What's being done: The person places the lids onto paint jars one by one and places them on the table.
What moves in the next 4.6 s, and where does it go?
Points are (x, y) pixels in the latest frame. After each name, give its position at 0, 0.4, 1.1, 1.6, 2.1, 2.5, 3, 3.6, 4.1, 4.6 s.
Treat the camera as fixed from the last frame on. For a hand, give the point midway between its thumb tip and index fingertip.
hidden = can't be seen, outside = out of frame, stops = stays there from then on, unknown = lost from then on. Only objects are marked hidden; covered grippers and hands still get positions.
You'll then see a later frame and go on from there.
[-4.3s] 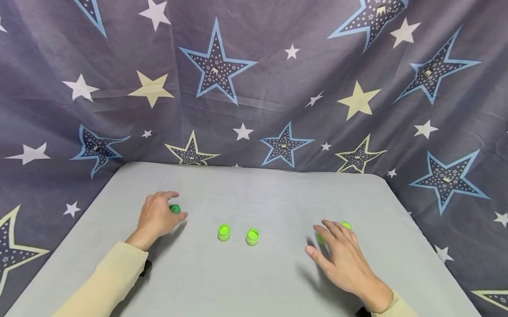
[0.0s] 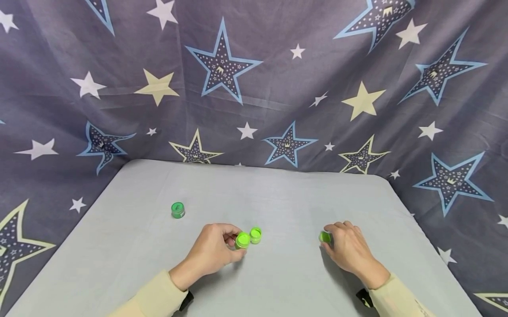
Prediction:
lime green paint jar: (242, 240) (244, 241) (247, 242) (251, 243) (253, 244) (256, 245) (260, 247) (264, 247) (267, 248) (270, 250)
lime green jar lid: (325, 237) (325, 236) (325, 236) (322, 235) (315, 234) (310, 234) (303, 235) (295, 236) (287, 238) (280, 243)
left hand: (238, 244) (240, 245) (243, 245) (247, 245) (249, 247) (252, 248) (257, 250) (261, 251) (264, 252) (267, 252)
right hand: (316, 235) (315, 236) (316, 235) (313, 234) (306, 234) (300, 235) (293, 235) (284, 237) (277, 239) (270, 243)

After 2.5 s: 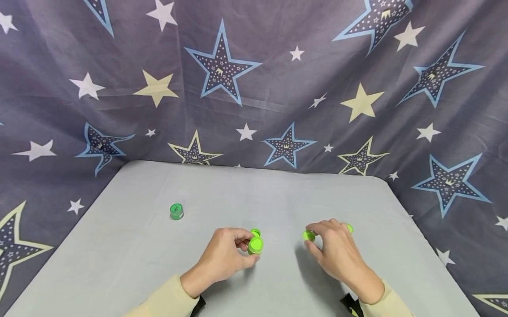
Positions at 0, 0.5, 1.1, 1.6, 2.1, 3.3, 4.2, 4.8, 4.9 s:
lime green paint jar: (256, 247) (260, 248) (264, 248) (267, 249) (270, 252) stops
lime green jar lid: (309, 235) (302, 237) (294, 238) (286, 240) (279, 245) (274, 250) stops
left hand: (252, 249) (256, 251) (260, 252) (263, 254) (267, 254) stops
right hand: (300, 237) (292, 237) (283, 239) (276, 241) (270, 244) (264, 251) (266, 251) stops

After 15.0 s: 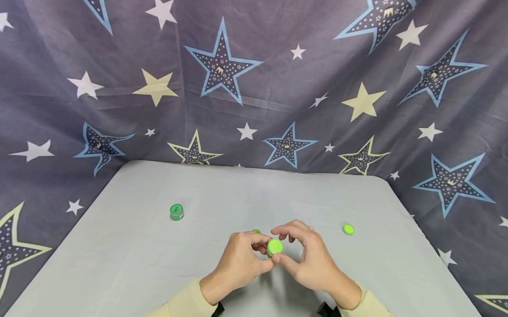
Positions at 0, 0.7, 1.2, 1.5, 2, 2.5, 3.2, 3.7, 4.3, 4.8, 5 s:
lime green paint jar: (274, 248) (274, 248) (274, 247) (275, 248) (273, 248) (274, 247) (274, 246) (273, 244) (262, 237) (245, 227) (236, 223)
lime green jar lid: (275, 246) (274, 245) (276, 245) (276, 245) (274, 245) (275, 245) (275, 243) (273, 241) (262, 234) (245, 223) (236, 220)
left hand: (271, 253) (271, 253) (270, 252) (269, 252) (270, 253) (270, 252) (270, 251) (268, 248) (260, 240) (242, 229) (233, 225)
right hand: (265, 244) (265, 247) (268, 247) (268, 248) (264, 246) (266, 246) (266, 247) (265, 243) (269, 236) (275, 236) (278, 236)

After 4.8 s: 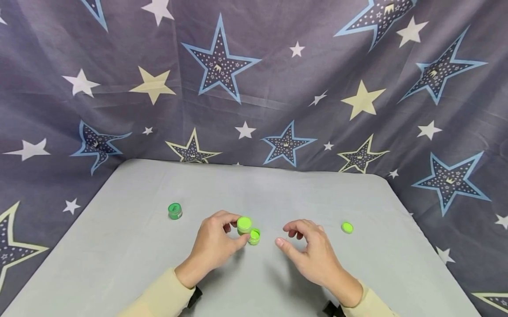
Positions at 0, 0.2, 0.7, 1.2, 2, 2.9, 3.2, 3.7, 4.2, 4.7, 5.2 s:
lime green paint jar: (244, 226) (235, 223) (216, 217) (206, 212) (204, 215) stops
lime green jar lid: (244, 223) (235, 219) (216, 214) (206, 210) (204, 213) hidden hidden (203, 214) stops
left hand: (241, 229) (231, 225) (212, 219) (202, 215) (198, 219) (214, 218) (224, 224) (237, 232) (244, 233) (246, 236) (248, 237)
right hand: (274, 235) (276, 236) (282, 237) (286, 238) (287, 239) (287, 239) (289, 239) (292, 239) (295, 238) stops

